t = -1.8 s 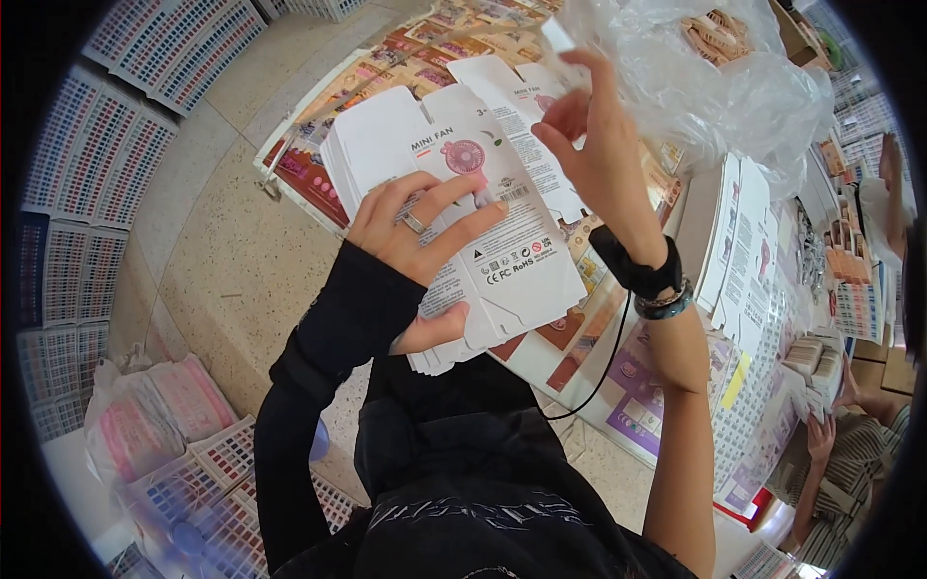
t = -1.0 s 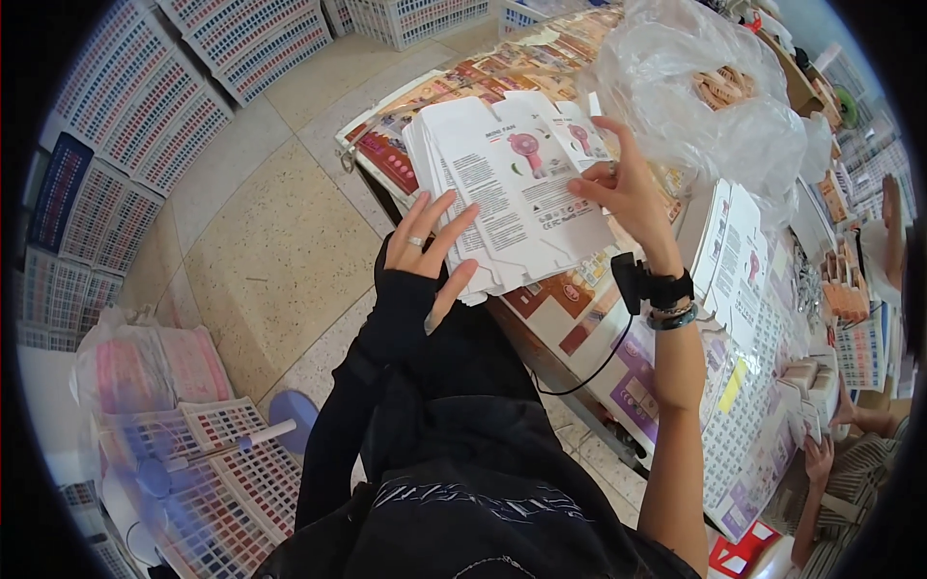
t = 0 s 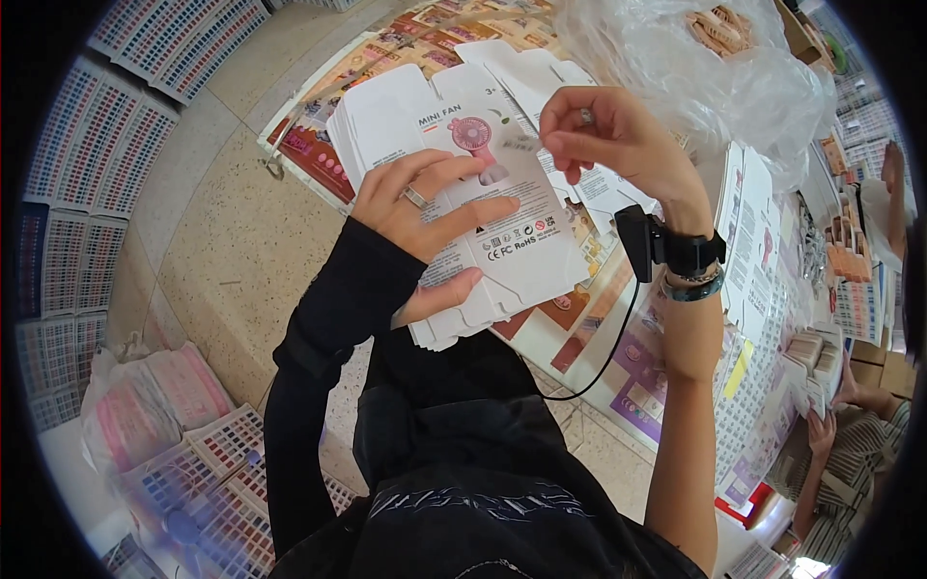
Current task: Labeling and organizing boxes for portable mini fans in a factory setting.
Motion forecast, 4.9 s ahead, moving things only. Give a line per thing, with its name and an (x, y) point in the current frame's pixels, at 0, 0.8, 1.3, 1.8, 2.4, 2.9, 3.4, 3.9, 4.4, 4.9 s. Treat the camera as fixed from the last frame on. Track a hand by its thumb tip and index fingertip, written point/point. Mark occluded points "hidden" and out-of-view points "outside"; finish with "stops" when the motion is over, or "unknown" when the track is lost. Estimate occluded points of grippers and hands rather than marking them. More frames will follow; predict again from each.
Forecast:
flat white mini fan box: (463, 195) (463, 195) (463, 195) (463, 195) (463, 195) (469, 193) (604, 162) stops
yellow-backed barcode sticker sheet: (736, 398) (736, 398) (736, 398) (736, 398) (736, 398) (736, 398) (736, 398) (724, 412) (690, 391) (601, 420)
small barcode sticker: (521, 142) (521, 164) (521, 170) (518, 169) (513, 169) (521, 165) hidden hidden hidden hidden
left hand: (457, 267)/(503, 206) (460, 275)/(504, 199) (466, 274)/(496, 190) (465, 273)/(500, 189) (463, 273)/(497, 185) (446, 261)/(393, 178) (439, 317)/(433, 277) (433, 310)/(436, 261) (455, 264)/(386, 185) (400, 510)/(413, 358)
right hand: (549, 137)/(555, 141) (538, 150)/(543, 147) (540, 155)/(545, 149) (534, 157)/(545, 146) (519, 144)/(531, 153) (537, 184)/(539, 202) (751, 192)/(768, 158) (659, 412)/(710, 389) (672, 462)/(682, 427) (586, 517)/(566, 507)

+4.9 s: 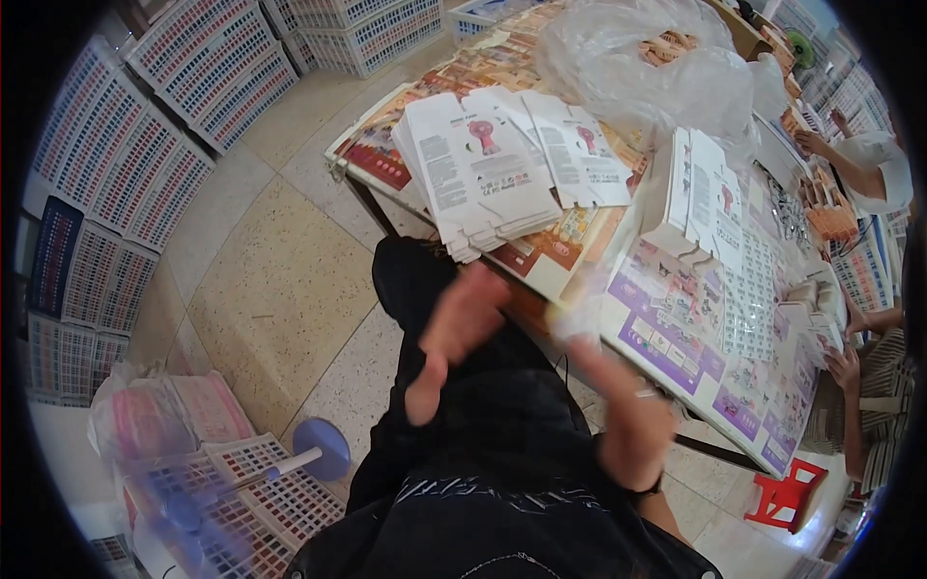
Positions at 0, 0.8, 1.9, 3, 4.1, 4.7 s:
yellow-backed barcode sticker sheet: (594, 282) (431, 349) (423, 343) (403, 340) (369, 343) (363, 334)
small barcode sticker: hidden hidden hidden (398, 356) (434, 328) (420, 368)
left hand: (436, 359)/(449, 262) (410, 402)/(415, 375) (407, 391)/(401, 361) (422, 414)/(412, 387) (401, 407)/(390, 389) (408, 409)/(380, 374)
right hand: (609, 396)/(583, 356) (431, 385)/(398, 370) (428, 395)/(419, 371) (422, 389)/(399, 375) (408, 393)/(403, 366) (409, 404)/(388, 395)

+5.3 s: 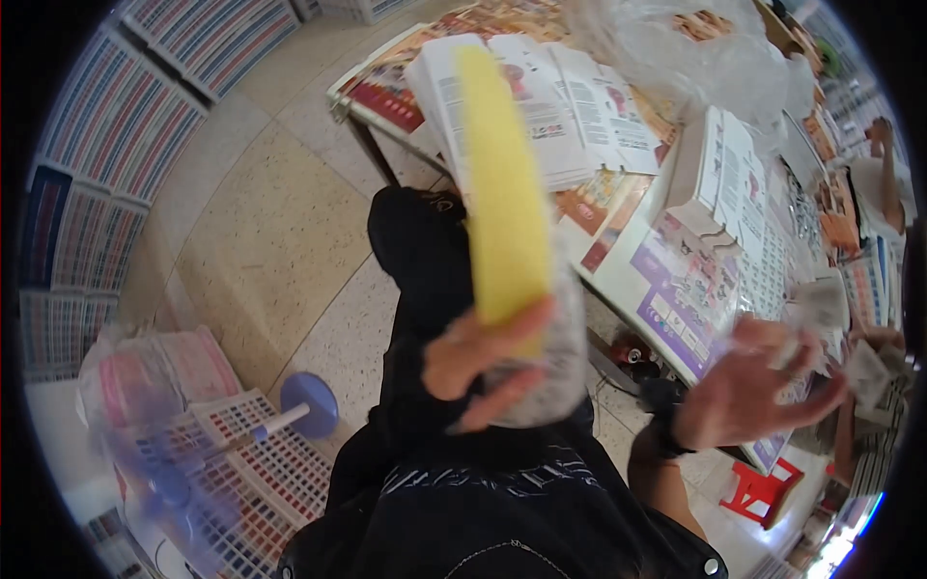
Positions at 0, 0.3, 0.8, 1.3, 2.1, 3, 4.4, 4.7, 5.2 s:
yellow-backed barcode sticker sheet: (519, 246) (720, 254) (664, 270) stops
small barcode sticker: hidden hidden (568, 93) (553, 95) (560, 87) hidden (549, 83) stops
small barcode sticker: (866, 372) (770, 183) (552, 33) (530, 37) hidden hidden hidden hidden hidden
left hand: (533, 365)/(546, 302) (665, 311)/(674, 244) (632, 317)/(648, 259) (490, 152)/(521, 118) (483, 152)/(515, 125) (457, 147)/(486, 128) (485, 149)/(520, 129) (484, 158)/(524, 129) (484, 154)/(526, 124)

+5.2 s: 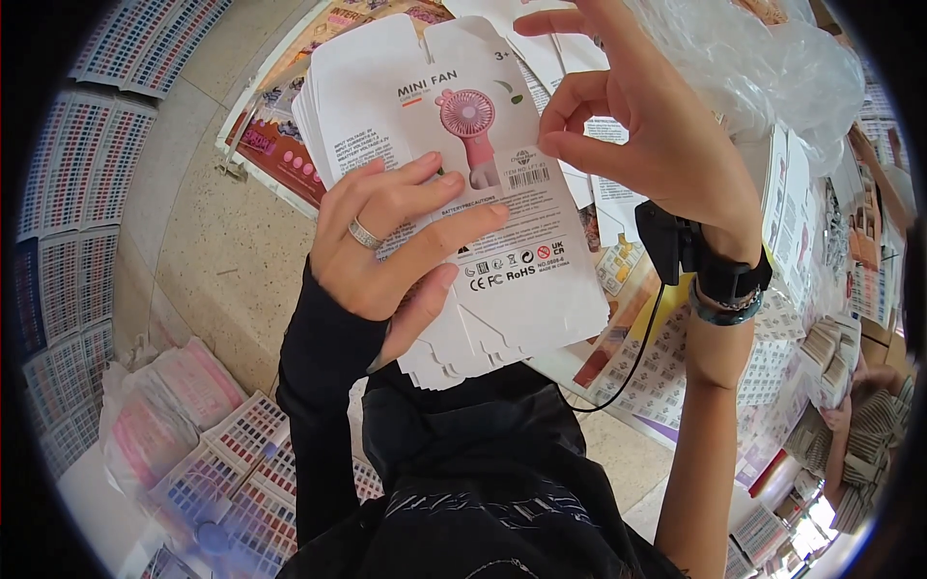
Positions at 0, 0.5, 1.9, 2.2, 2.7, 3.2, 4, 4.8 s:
flat white mini fan box: (458, 197) (458, 197) (458, 197) (462, 183) (467, 193) (483, 207) (621, 156) (621, 156)
small barcode sticker: (526, 169) (522, 170) (523, 166) (527, 159) (540, 167) (556, 185) hidden hidden
small barcode sticker: hidden hidden hidden hidden hidden hidden (606, 107) (558, 147)
left hand: (425, 265)/(489, 216) (422, 267)/(470, 210) (430, 258)/(479, 147) (445, 242)/(482, 135) (445, 330)/(392, 271) (452, 343)/(434, 289) (472, 329)/(520, 276) (461, 294)/(521, 237)
right hand: (552, 120)/outside (549, 108)/outside (571, 99)/outside (546, 124)/(584, 33) (567, 280)/(659, 172) (561, 309)/(648, 207) (646, 171)/(691, 30) (594, 124)/(564, 22)

